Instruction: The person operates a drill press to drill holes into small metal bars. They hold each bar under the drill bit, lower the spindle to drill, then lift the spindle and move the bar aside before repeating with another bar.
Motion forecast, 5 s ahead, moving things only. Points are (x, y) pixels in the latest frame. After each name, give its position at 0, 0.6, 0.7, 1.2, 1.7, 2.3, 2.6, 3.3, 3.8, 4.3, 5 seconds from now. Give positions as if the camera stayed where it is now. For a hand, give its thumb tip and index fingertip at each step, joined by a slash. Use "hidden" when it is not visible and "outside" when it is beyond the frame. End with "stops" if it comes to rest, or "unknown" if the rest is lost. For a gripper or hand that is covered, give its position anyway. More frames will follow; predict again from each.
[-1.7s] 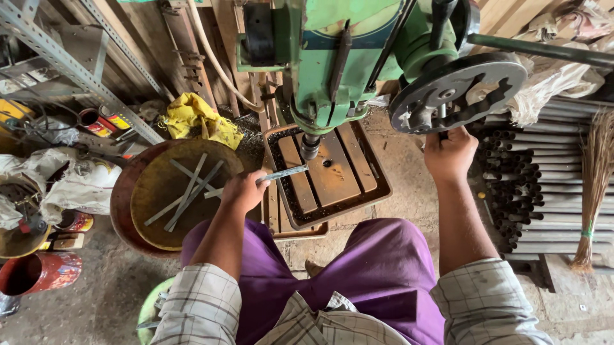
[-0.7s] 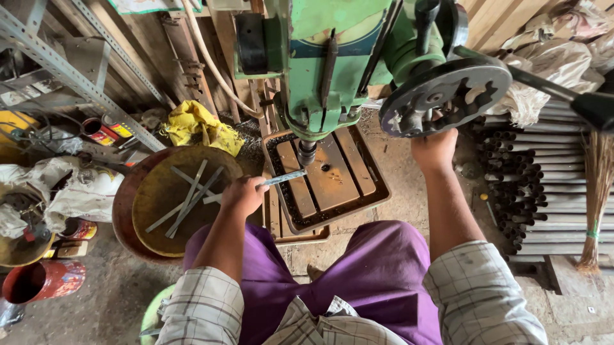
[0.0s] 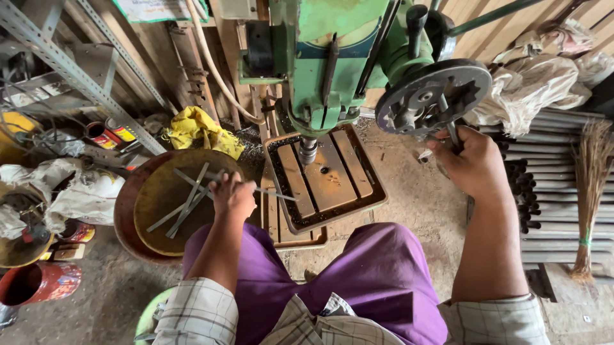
drill press feed handle with black handwheel: (432, 97) (436, 100) (438, 101) (443, 104) (442, 105) (444, 105) (444, 106) (448, 106) (439, 101) stops
left hand: (243, 200)/(248, 194) (256, 168)/(248, 189) (272, 184)/(256, 198) (280, 180)/(269, 186) (280, 178)/(267, 186) (280, 179)/(270, 187) (279, 179)/(270, 186) (279, 179)/(268, 188) (276, 180)/(265, 181) (275, 184)/(270, 184) (276, 183)/(270, 183)
right hand: (432, 145)/(439, 141) (428, 143)/(436, 141) (427, 143)/(436, 143) (427, 146)/(442, 153) (427, 144)/(443, 155) (425, 143)/(440, 154) (426, 144)/(440, 155) (426, 140)/(436, 150) (425, 131)/(429, 131) (425, 129)/(427, 128) (424, 126)/(427, 125)

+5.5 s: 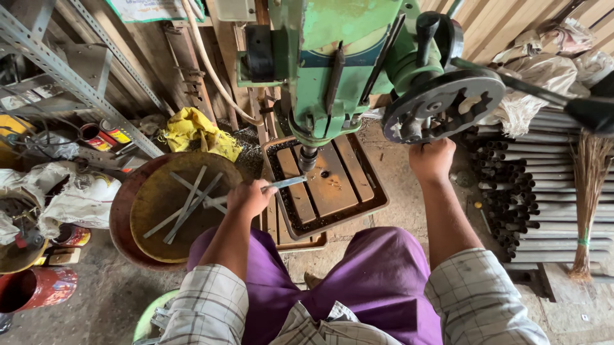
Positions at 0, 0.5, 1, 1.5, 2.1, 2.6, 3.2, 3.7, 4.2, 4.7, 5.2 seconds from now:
drill press feed handle with black handwheel: (440, 105) (441, 104) (435, 101) (441, 101) (442, 103) (422, 106) (401, 109) (469, 129) (467, 131) (431, 120) (421, 108)
flat metal bar: (255, 191) (256, 191) (254, 190) (257, 189) (224, 203) hidden hidden hidden hidden hidden hidden
bunch of flat metal bars: (189, 203) (189, 203) (189, 203) (189, 203) (189, 203) (189, 203) (189, 203) (187, 192) (186, 181) (163, 212) (191, 231)
left hand: (274, 188)/(271, 190) (275, 188)/(270, 189) (274, 186)/(269, 188) (277, 182)/(271, 182) (234, 204)/(232, 201) (148, 294)/(133, 287) (196, 213)/(173, 211) unknown
right hand: (419, 131)/(421, 124) (441, 151)/(446, 151) (434, 148)/(439, 148) (436, 150)/(440, 149) (435, 152)/(436, 149) (442, 151)/(445, 154) (388, 144)/(408, 147) (447, 158)/(461, 149) (443, 159)/(454, 157) (428, 159)/(437, 150) (433, 158)/(445, 152)

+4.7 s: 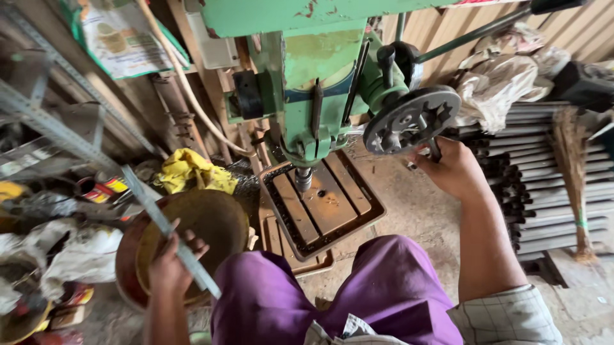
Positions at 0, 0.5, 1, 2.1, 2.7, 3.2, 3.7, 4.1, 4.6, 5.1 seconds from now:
drill press feed handle with black handwheel: (411, 120) (400, 110) (385, 110) (381, 110) (404, 113) (419, 117) stops
bunch of flat metal bars: (171, 233) (207, 251) (343, 220) (343, 201) stops
flat metal bar: hidden hidden hidden (339, 204) (257, 214) stops
left hand: (177, 234)/(182, 223) (230, 255)/(235, 253) (328, 236)/(326, 235) (330, 214)/(330, 205) (257, 217)/(255, 211) (256, 217)/(255, 213) (258, 216)/(257, 213) (258, 217)/(256, 213) (263, 212)/(266, 207) (263, 212)/(265, 207)

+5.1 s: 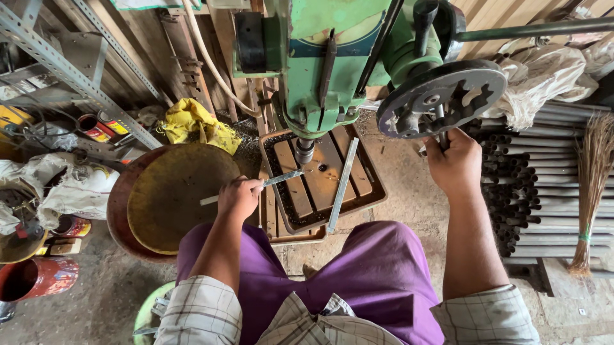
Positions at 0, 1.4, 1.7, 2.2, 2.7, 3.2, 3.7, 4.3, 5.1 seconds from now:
drill press feed handle with black handwheel: (439, 100) (433, 96) (429, 96) (426, 96) (429, 98) (433, 94) (431, 96) (432, 99) (436, 102)
flat metal bar: (251, 187) (252, 186) (251, 186) (251, 186) (248, 188) (240, 187) (233, 182) (244, 190) (249, 187)
left hand: (258, 187)/(261, 182) (260, 187)/(261, 183) (261, 187)/(260, 181) (260, 186)/(260, 184) (259, 188)/(259, 183) (239, 195)/(242, 194) (239, 178)/(245, 174) (265, 179)/(254, 180) (273, 177)/(265, 180)
right hand: (429, 139)/(436, 144) (425, 126)/(428, 127) (424, 121)/(430, 125) (426, 122)/(427, 128) (424, 127)/(426, 137) (436, 146)/(445, 138) (434, 147)/(441, 138) (425, 143)/(433, 141) (421, 143)/(434, 148)

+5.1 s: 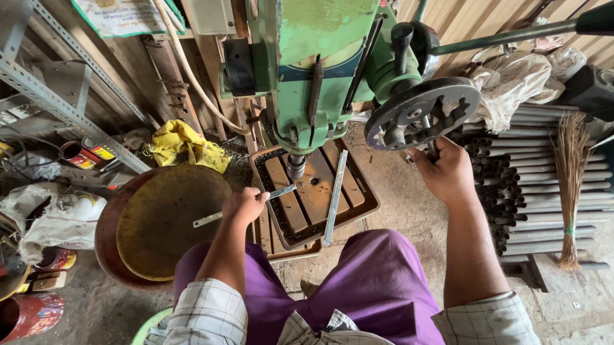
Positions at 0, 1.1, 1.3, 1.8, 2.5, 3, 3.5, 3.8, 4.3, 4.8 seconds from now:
drill press feed handle with black handwheel: (420, 113) (421, 111) (419, 109) (421, 110) (425, 111) (424, 112) (416, 108) (410, 106) (406, 102) (397, 105)
flat metal bar: (245, 205) (244, 205) (245, 205) (246, 205) (246, 205) (245, 204) (244, 207) (199, 222) hidden hidden
left hand: (267, 193)/(260, 197) (267, 193)/(260, 195) (269, 196)/(263, 198) (270, 197)/(264, 198) (271, 198)/(264, 198) (270, 199)/(265, 202) (269, 200)/(264, 202) (216, 212)/(210, 211) (151, 277)/(140, 278) (346, 211)/(333, 204)
right hand: (410, 152)/(422, 156) (412, 139)/(414, 137) (412, 138)/(414, 135) (410, 136)/(414, 138) (411, 136)/(414, 140) (415, 134)/(414, 147) (434, 142)/(427, 147) (437, 140)/(430, 144) (437, 140)/(435, 147) (436, 143)/(436, 150)

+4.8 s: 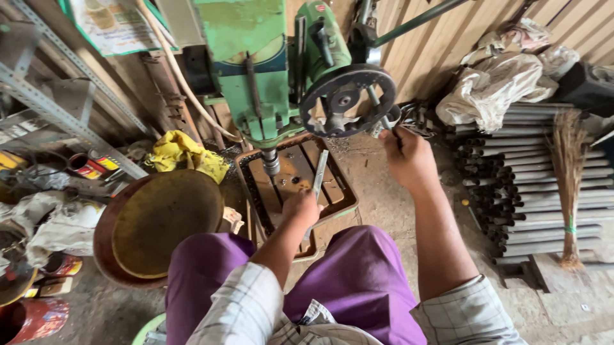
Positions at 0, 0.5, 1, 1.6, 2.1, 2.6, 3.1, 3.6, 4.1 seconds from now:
drill press feed handle with black handwheel: (347, 101) (341, 98) (346, 99) (355, 100) (368, 102) stops
flat metal bar: hidden hidden (302, 192) (266, 205) (257, 207) (238, 204) (231, 201) stops
left hand: (320, 207)/(309, 201) (311, 200)/(309, 201) (294, 202)/(291, 197) (254, 215)/(258, 213) (253, 220)/(250, 220) (230, 208)/(227, 211) (225, 202)/(225, 206) stops
right hand: (384, 135)/(388, 141) (381, 131)/(387, 142) (380, 133)/(386, 142) (378, 137)/(382, 144) (376, 135)/(379, 137) stops

